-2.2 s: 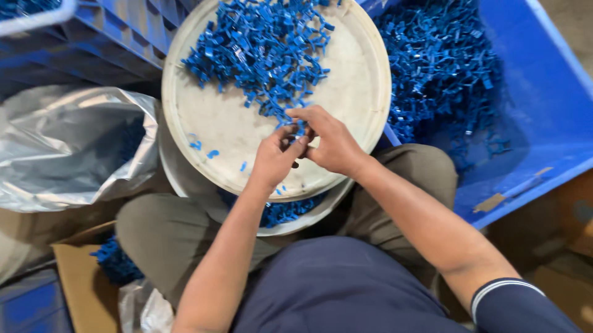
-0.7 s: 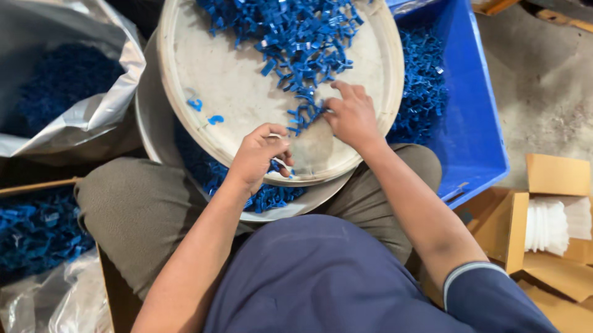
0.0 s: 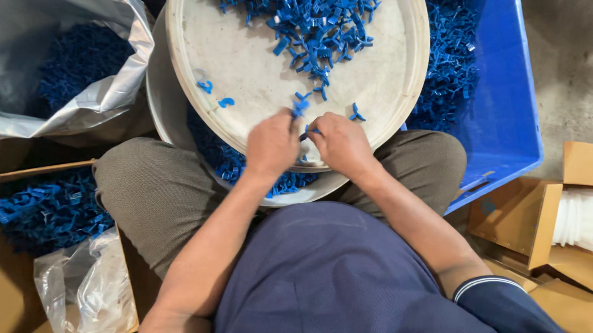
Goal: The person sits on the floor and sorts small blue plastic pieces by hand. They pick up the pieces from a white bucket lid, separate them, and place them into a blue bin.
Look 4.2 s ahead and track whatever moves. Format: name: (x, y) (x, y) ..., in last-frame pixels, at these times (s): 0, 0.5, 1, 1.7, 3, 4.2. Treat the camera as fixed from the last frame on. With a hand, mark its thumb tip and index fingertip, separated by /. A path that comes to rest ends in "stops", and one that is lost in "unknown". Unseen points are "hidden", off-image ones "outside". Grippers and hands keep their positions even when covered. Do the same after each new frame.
handful of blue plastic clips: (286, 136) (287, 126) (280, 126) (276, 125) (265, 123) (276, 117)
left hand: (298, 119)/(290, 124) (293, 113)/(295, 118) (285, 113)/(285, 123) (274, 106)/(276, 113) (281, 112)/(273, 111) (300, 113)/(295, 110)
right hand: (312, 133)/(317, 130) (319, 124)/(324, 119) (337, 116)/(339, 109) (317, 122)/(316, 113) (338, 122)/(344, 110) (321, 130)/(321, 117)

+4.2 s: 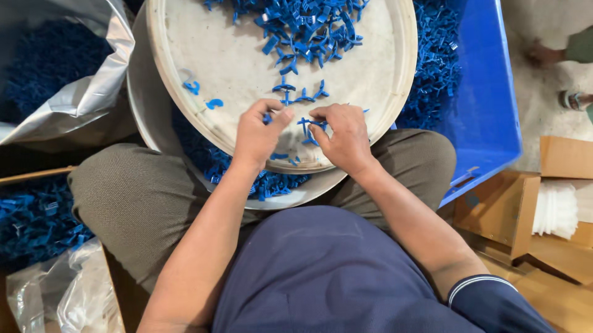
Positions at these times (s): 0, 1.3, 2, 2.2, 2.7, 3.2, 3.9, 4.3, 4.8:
handful of blue plastic clips: (268, 118) (259, 118) (259, 123) (257, 121) (257, 123) (296, 133) (257, 101) (261, 67) (261, 70)
left hand: (293, 114)/(286, 111) (272, 109)/(269, 113) (275, 106)/(267, 104) (274, 105)/(266, 101) (278, 111)/(271, 112) (303, 139)/(298, 136) (267, 75)/(264, 73) (280, 55)/(276, 55) (283, 54)/(280, 60)
right hand: (313, 131)/(314, 117) (294, 132)/(304, 130) (307, 145)/(301, 143) (308, 142)/(302, 138) (290, 124)/(294, 117) (307, 130)/(305, 116) (344, 59)/(350, 28) (332, 76)/(323, 68) (325, 96)/(319, 70)

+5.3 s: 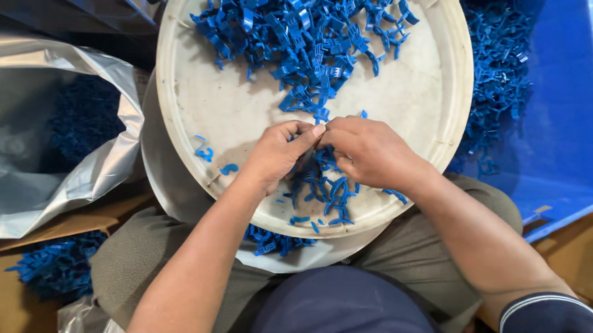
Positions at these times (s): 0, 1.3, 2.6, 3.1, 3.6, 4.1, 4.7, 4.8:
handful of blue plastic clips: (295, 148) (296, 163) (288, 145) (300, 145) (278, 136) stops
left hand: (318, 128)/(318, 135) (305, 137)/(312, 152) (299, 122)/(302, 129) (318, 139)/(316, 141) (298, 120)/(294, 125) (298, 121)/(288, 127) (298, 116)/(294, 120) (304, 122)/(294, 121)
right hand: (337, 157)/(324, 147) (368, 140)/(368, 124) (343, 124)/(345, 106) (330, 157)/(335, 147) (324, 143)/(321, 129) (333, 131)/(328, 122) (348, 159)/(352, 150) (348, 159)/(350, 156)

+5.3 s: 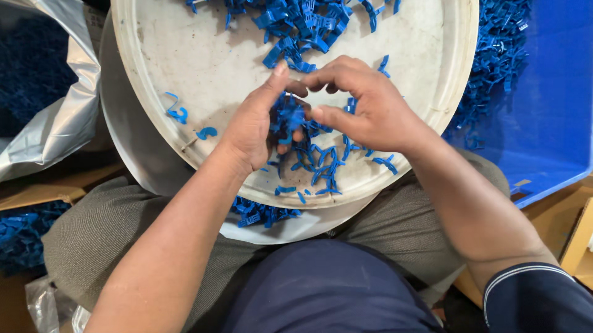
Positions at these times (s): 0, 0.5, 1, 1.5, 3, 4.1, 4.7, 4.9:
handful of blue plastic clips: (287, 116) (265, 108) (276, 119) outside hidden hidden hidden hidden
left hand: (283, 71)/(299, 91) (282, 79)/(276, 80) (286, 80)/(290, 91) outside (273, 99)/(276, 74) (275, 71)/(279, 78) (280, 69)/(275, 70) (273, 75)/(277, 84)
right hand: (323, 114)/(321, 95) (319, 137)/(318, 122) (317, 106)/(310, 74) (329, 80)/(327, 54) (305, 130)/(307, 114) (303, 96)/(299, 57) (306, 101)/(308, 78) (298, 114)/(302, 99)

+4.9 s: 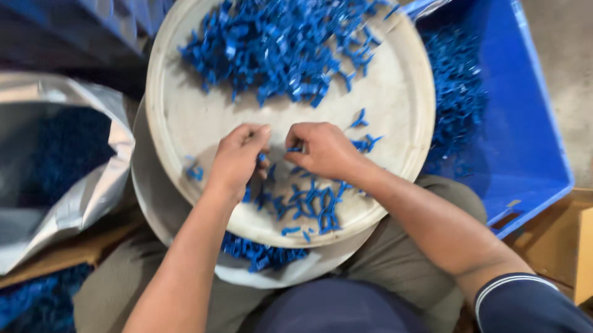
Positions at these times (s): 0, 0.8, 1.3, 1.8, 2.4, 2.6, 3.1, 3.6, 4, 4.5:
white bucket lid: (290, 106) (290, 106) (290, 106) (290, 106) (290, 106) (290, 106) (252, 159) (285, 174) (259, 192) (230, 223)
small handful of blue plastic clips: (261, 159) (254, 146) hidden hidden hidden hidden hidden hidden hidden hidden
bunch of blue Y-shaped plastic pieces: (312, 201) (312, 201) (312, 201) (312, 201) (312, 201) (313, 198) (291, 198) (298, 199) (281, 205) (290, 204)
left hand: (265, 129)/(269, 135) (251, 115)/(254, 113) (266, 117)/(261, 117) (271, 119)/(267, 120) (268, 119)/(264, 113) (263, 127)/(254, 118) (249, 176)/(245, 169) (265, 180)/(274, 167) (248, 156)/(248, 140) (235, 123)/(219, 119)
right hand: (288, 158)/(291, 146) (322, 139)/(319, 135) (363, 83)/(356, 68) (321, 110)/(318, 87) (322, 126)/(312, 107) (317, 160)/(304, 148) (305, 180)/(303, 155) (307, 205)/(290, 170) (307, 233)/(288, 209) (306, 261)/(290, 254)

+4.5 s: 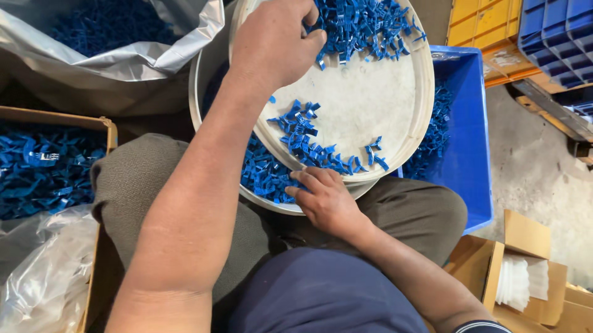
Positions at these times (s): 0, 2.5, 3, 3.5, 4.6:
white bucket lid: (332, 79) hidden hidden (326, 73) (336, 93)
bunch of blue Y-shaped plastic pieces: (308, 143) (300, 142) (293, 143) (285, 136) hidden
right hand: (300, 201)/(289, 189) (298, 155)/(303, 132) (300, 168)/(298, 147) (301, 175)/(294, 160) (299, 187)/(297, 174)

